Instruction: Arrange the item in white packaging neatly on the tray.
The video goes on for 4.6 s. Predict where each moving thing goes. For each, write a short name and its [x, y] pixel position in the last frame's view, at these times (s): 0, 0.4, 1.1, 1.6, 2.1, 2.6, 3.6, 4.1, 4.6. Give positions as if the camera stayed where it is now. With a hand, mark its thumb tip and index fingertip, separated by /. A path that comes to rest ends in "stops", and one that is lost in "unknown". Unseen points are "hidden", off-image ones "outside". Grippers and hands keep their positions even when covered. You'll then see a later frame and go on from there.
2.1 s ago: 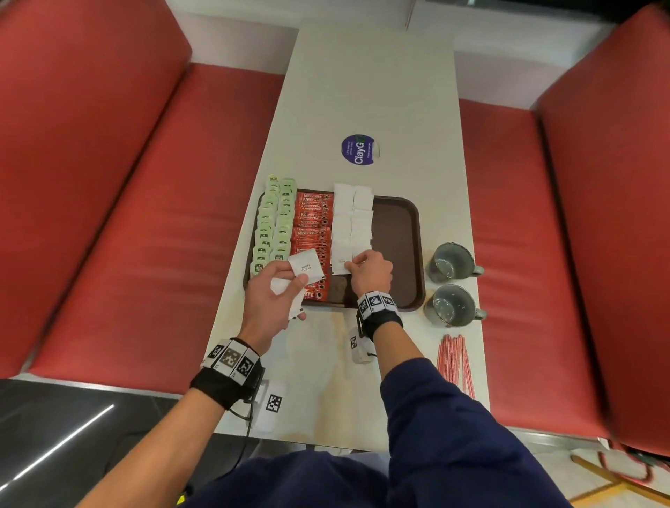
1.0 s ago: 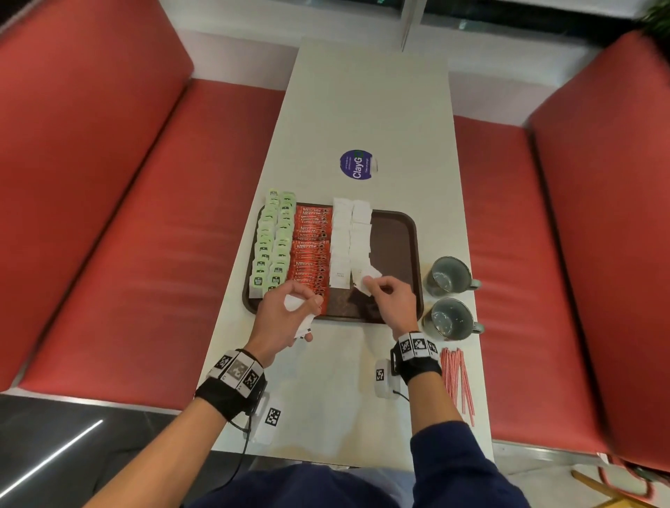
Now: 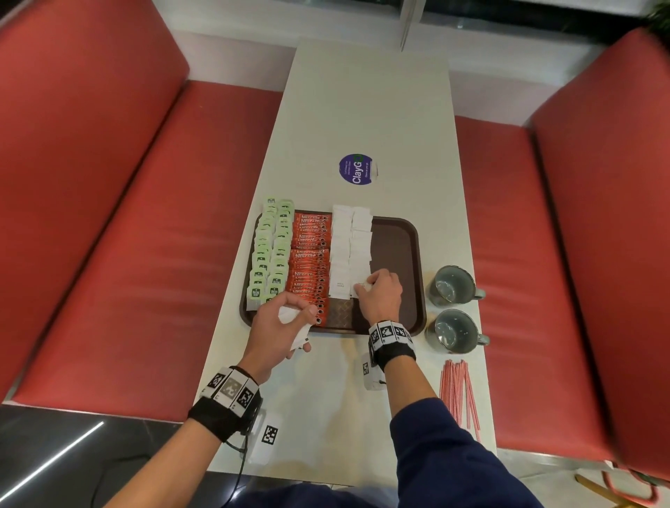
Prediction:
stack of white packets: [294, 324] [288, 323] [285, 322] [295, 314] [300, 317] [310, 315] [290, 308] stops
white packet: hidden hidden hidden hidden hidden [316, 307] [342, 308] [342, 297] [336, 297]
left hand: [317, 309]/[308, 311] [302, 304]/[300, 306] [294, 302]/[294, 303] [304, 320]/[301, 289] [311, 321]/[306, 288] [330, 317]/[317, 292] [291, 296]/[298, 295] [288, 301]/[296, 303] [287, 298]/[299, 302]
right hand: [360, 285]/[372, 280] [378, 259]/[379, 247] [376, 283]/[374, 276] [348, 296]/[362, 287] [342, 296]/[354, 284] [329, 302]/[337, 315] [350, 295]/[361, 310] [351, 295]/[358, 291] [340, 288]/[346, 289]

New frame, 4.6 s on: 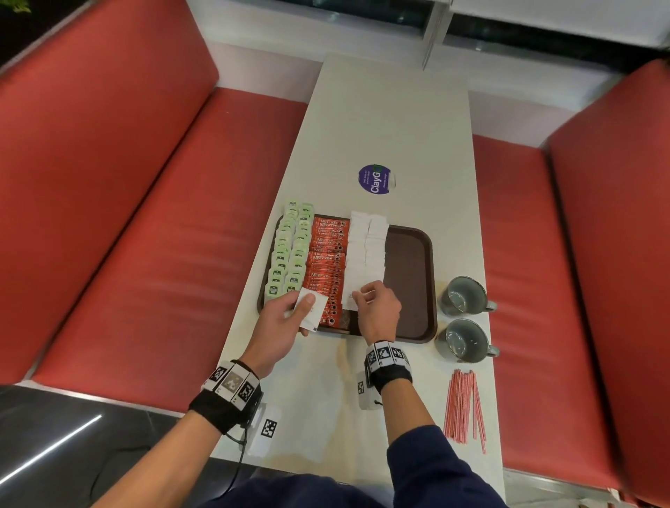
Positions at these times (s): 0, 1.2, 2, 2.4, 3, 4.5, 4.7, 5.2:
stack of white packets: [311, 309] [317, 308] [319, 311] [313, 313] [304, 317] [314, 319] [319, 322] [316, 325]
white packet: hidden hidden [329, 307] [351, 309] [362, 309] hidden [352, 309] [352, 309]
white packet: hidden hidden hidden hidden hidden [345, 320] [376, 319] [374, 317]
left hand: [308, 295]/[318, 300] [326, 317]/[319, 280] [332, 320]/[320, 285] [341, 321]/[323, 288] [327, 311]/[312, 292] [329, 313]/[315, 295] [314, 303]/[314, 301] [319, 322]/[313, 309]
right hand: [355, 291]/[361, 293] [388, 303]/[396, 296] [370, 287]/[377, 292] [352, 308]/[341, 302] [375, 311]/[376, 301] [347, 316]/[349, 322] [372, 319]/[366, 314] [387, 319]/[383, 313]

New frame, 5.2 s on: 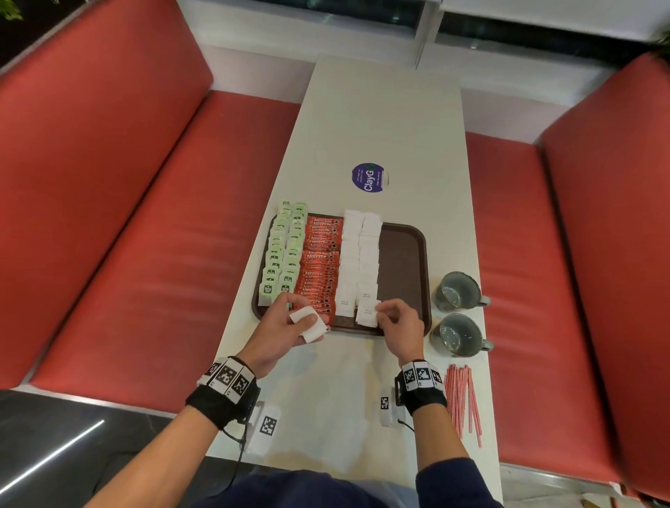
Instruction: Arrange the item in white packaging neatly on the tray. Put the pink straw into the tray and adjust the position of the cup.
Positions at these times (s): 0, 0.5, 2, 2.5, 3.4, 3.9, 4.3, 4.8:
stack of white packets: [309, 323] [310, 322] [342, 322] [350, 318] [344, 315] stops
bunch of pink straws: [454, 399] [454, 399] [454, 399] [454, 399] [454, 399] [454, 399] [456, 402] [409, 385]
bunch of pink straws: [470, 403] [470, 403] [470, 403] [470, 403] [470, 403] [470, 403] [462, 393] [411, 378]
left hand: [312, 319]/[306, 306] [313, 330]/[309, 305] [331, 311]/[337, 310] [319, 320]/[323, 317] [302, 335]/[313, 327] [319, 358]/[331, 354] [328, 377]/[339, 378] [327, 384]/[336, 385]
right hand: [381, 315]/[377, 310] [382, 305]/[380, 300] [340, 316]/[344, 321] [356, 316]/[367, 312] [356, 314]/[359, 311] [421, 356]/[416, 368] [428, 391]/[464, 405] [400, 372]/[412, 383]

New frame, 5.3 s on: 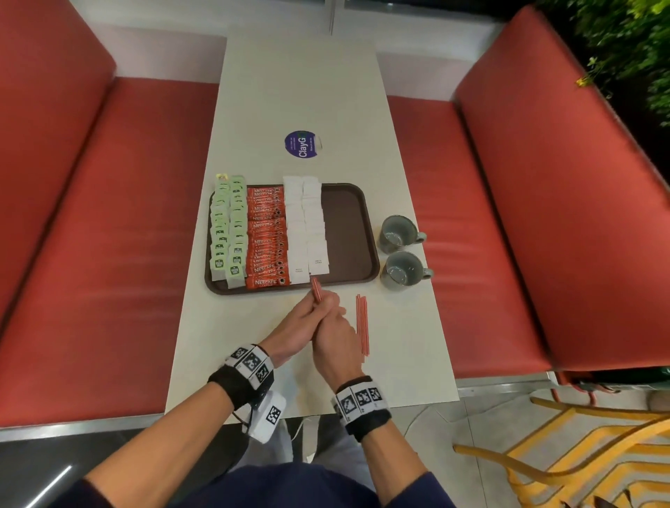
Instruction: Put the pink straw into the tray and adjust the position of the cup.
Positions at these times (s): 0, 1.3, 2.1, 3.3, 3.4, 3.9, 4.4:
bunch of pink straws: [320, 299] hidden [345, 213] [353, 219] stops
bunch of pink straws: [362, 326] [362, 326] [362, 326] [362, 326] [362, 326] [356, 312] [347, 312]
left hand: [330, 295]/[340, 299] [331, 308]/[339, 309] [349, 222]/[344, 227] [347, 217]/[349, 216] [346, 235]/[351, 233] [299, 316]/[307, 316] [321, 319]/[320, 329]
right hand: [321, 315]/[324, 303] [319, 293]/[319, 293] [345, 192]/[348, 188] [364, 247]/[358, 246] [367, 261]/[362, 264] [349, 351]/[356, 340] [351, 330]/[356, 319]

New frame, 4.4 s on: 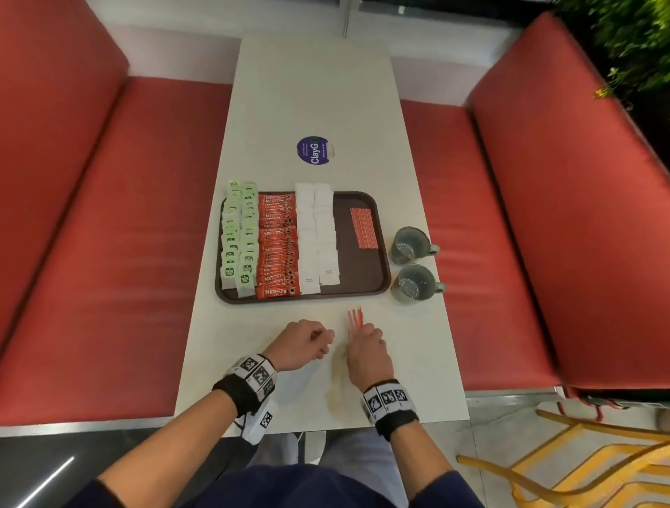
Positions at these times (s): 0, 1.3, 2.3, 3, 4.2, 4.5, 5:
bunch of pink straws: [357, 325] hidden [355, 227] [357, 231] [396, 167] stops
brown tray: [301, 246] [301, 246] [301, 246] [301, 246] [302, 245] [299, 239] [318, 194]
left hand: [332, 333]/[330, 343] [336, 326]/[351, 302] [361, 222]/[355, 223] [355, 223]/[347, 221] [253, 289]/[250, 282] [224, 282]/[212, 271] [247, 229]/[244, 218]
right hand: [361, 343]/[366, 332] [343, 331]/[334, 324] [367, 234]/[368, 236] [392, 246]/[385, 241] [348, 316]/[342, 302] [347, 304]/[337, 300] [357, 233]/[350, 235]

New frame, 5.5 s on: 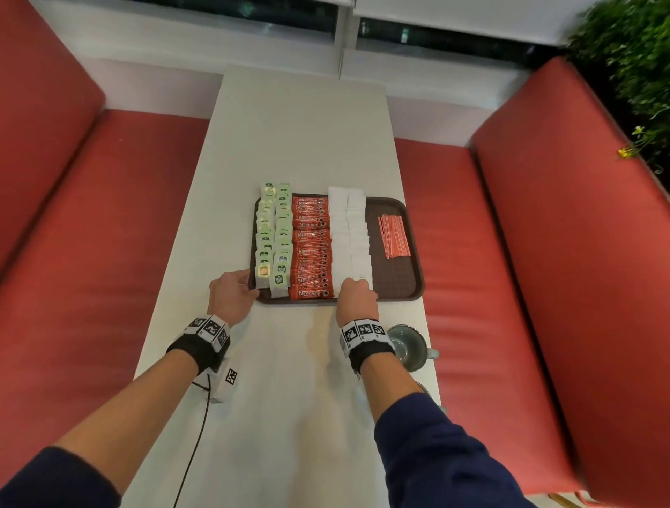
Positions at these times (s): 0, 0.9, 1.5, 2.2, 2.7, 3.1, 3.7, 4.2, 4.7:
gray cup: [406, 348] [406, 348] [405, 351] [326, 372] [270, 349] [262, 327] [221, 207] [219, 221] [215, 228]
gray cup: [424, 393] [424, 393] [404, 402] [265, 405] [193, 369] [193, 356] [197, 312] stops
left hand: [255, 290]/[255, 274] [300, 336]/[304, 329] [413, 452]/[401, 385] [268, 450]/[262, 388] [202, 421]/[177, 350] [209, 387]/[177, 346] [210, 338]/[183, 301] [209, 334]/[180, 296] [208, 335]/[179, 296]
right hand: [352, 304]/[347, 293] [406, 304]/[401, 306] [428, 369]/[430, 375] [347, 396]/[342, 413] [281, 374]/[287, 382] [279, 350]/[276, 361] [232, 218]/[235, 233] [223, 237]/[232, 256] [235, 253]/[204, 202]

